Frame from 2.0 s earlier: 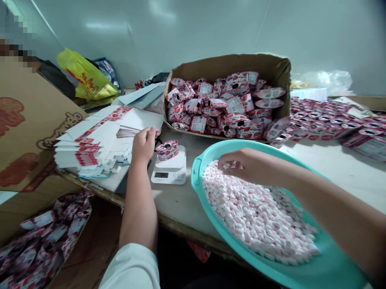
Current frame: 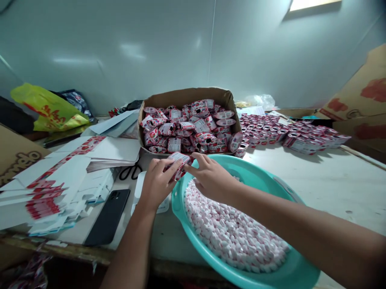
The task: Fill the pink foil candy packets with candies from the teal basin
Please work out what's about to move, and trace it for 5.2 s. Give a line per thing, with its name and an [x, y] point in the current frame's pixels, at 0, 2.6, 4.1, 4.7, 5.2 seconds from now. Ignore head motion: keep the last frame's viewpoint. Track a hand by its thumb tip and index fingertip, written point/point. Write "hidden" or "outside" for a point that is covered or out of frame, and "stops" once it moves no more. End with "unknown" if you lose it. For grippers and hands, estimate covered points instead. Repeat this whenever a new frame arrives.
pink foil candy packet: [180, 164] [143, 178] [344, 218] [330, 208] [330, 208]
pink foil candy packet: hidden hidden [209, 137] [200, 146] [202, 165]
left hand: [179, 174]/[182, 159] [117, 157]/[126, 161] [205, 143]/[205, 129] [199, 146]/[192, 139] [203, 175]/[203, 161]
right hand: [198, 179]/[180, 165] [215, 211]/[200, 186] [340, 225]/[336, 213] [297, 213]/[272, 183] [199, 220]/[197, 195]

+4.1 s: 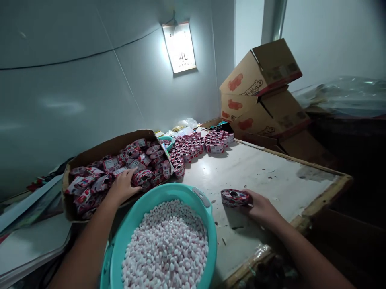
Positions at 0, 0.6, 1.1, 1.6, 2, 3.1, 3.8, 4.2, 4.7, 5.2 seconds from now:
pink foil candy packet: [141, 177] [122, 197] [132, 213] [135, 221] [135, 223] [138, 220] [136, 221] [136, 221] [136, 224] [135, 219]
left hand: [138, 185]/[137, 171] [117, 199]/[114, 193] [134, 223]/[134, 207] [135, 229]/[140, 214] [136, 233]/[141, 219] [137, 230]/[140, 218] [137, 232]/[139, 220] [139, 231]/[138, 217] [138, 233]/[141, 220] [138, 227]/[138, 213]
right hand: [237, 204]/[235, 196] [184, 226]/[169, 208] [137, 282]/[139, 247] unknown

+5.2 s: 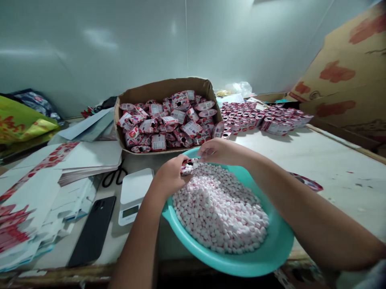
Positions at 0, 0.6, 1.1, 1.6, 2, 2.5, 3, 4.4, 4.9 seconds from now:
left hand: [191, 175]/[191, 163] [189, 172]/[189, 161] [190, 171]/[188, 159] [189, 171]/[189, 160] [189, 170]/[187, 159] [185, 169]/[186, 163] [189, 171]/[188, 163] stops
right hand: [200, 161]/[199, 159] [197, 161]/[192, 163] [198, 154]/[194, 157] [196, 158]/[191, 162] [194, 158]/[187, 161] [183, 169]/[181, 166] [189, 161]/[185, 162] [209, 198]/[196, 178] [208, 194]/[199, 191]

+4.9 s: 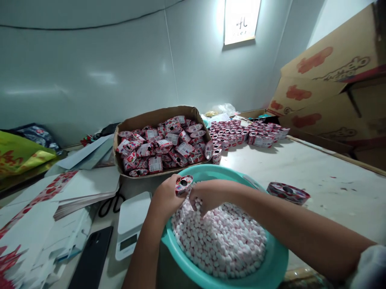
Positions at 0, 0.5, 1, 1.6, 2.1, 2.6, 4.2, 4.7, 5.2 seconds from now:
pink foil candy packet: [183, 185] [183, 186] [183, 186] [183, 184] [183, 184] [183, 185] [131, 204] stops
pink foil candy packet: hidden hidden hidden hidden hidden hidden hidden [155, 160] [161, 175]
left hand: [185, 192]/[184, 180] [183, 195]/[184, 186] [185, 193]/[184, 180] [185, 191]/[183, 179] [184, 191]/[183, 180] [186, 191]/[183, 180] [144, 175]/[138, 172] [164, 166]/[155, 157] [155, 172]/[158, 170]
right hand: [205, 213]/[196, 210] [188, 188]/[182, 182] [187, 185]/[183, 176] [191, 178]/[188, 180] [201, 179]/[188, 182] [199, 176]/[188, 182] [211, 237]/[189, 209] unknown

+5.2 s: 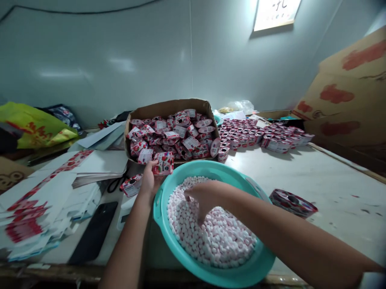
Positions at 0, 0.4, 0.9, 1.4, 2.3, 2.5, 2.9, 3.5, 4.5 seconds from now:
pink foil candy packet: [163, 164] [175, 171] [180, 181] [180, 184] [183, 188] [184, 188] [182, 189] [181, 186] [182, 183]
left hand: [158, 161]/[161, 159] [176, 176]/[175, 161] [179, 189]/[183, 175] [180, 191]/[183, 180] [189, 196]/[191, 186] [188, 197]/[189, 190] [187, 195]/[187, 192] [185, 191]/[185, 189] [182, 189]/[185, 181]
right hand: [204, 233]/[186, 200] [206, 242]/[174, 198] [204, 239]/[179, 206] [195, 223]/[189, 213] [191, 188]/[188, 182] [189, 189]/[186, 180] [187, 189]/[183, 180] [180, 184]/[179, 184] [179, 164]/[179, 161]

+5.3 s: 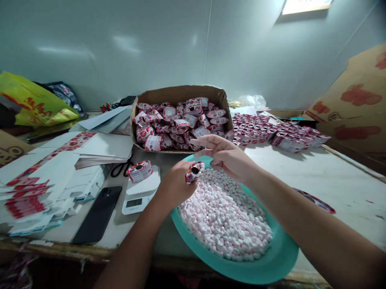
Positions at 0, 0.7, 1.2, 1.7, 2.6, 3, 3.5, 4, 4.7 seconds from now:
pink foil candy packet: [194, 172] [194, 173] [194, 172] [189, 166] stops
left hand: [194, 179]/[201, 166] [194, 180]/[200, 165] [195, 179]/[199, 164] [195, 173]/[187, 153] [195, 170]/[181, 163] [195, 172]/[180, 167] [199, 173]/[185, 158] [173, 172]/[165, 156] [194, 173]/[181, 148]
right hand: [215, 163]/[199, 143] [212, 162]/[205, 142] [213, 160]/[205, 147] [199, 162]/[193, 160] [194, 168]/[191, 158] [194, 169]/[187, 165] [193, 173]/[181, 164] [192, 168]/[181, 161] [191, 170]/[183, 167]

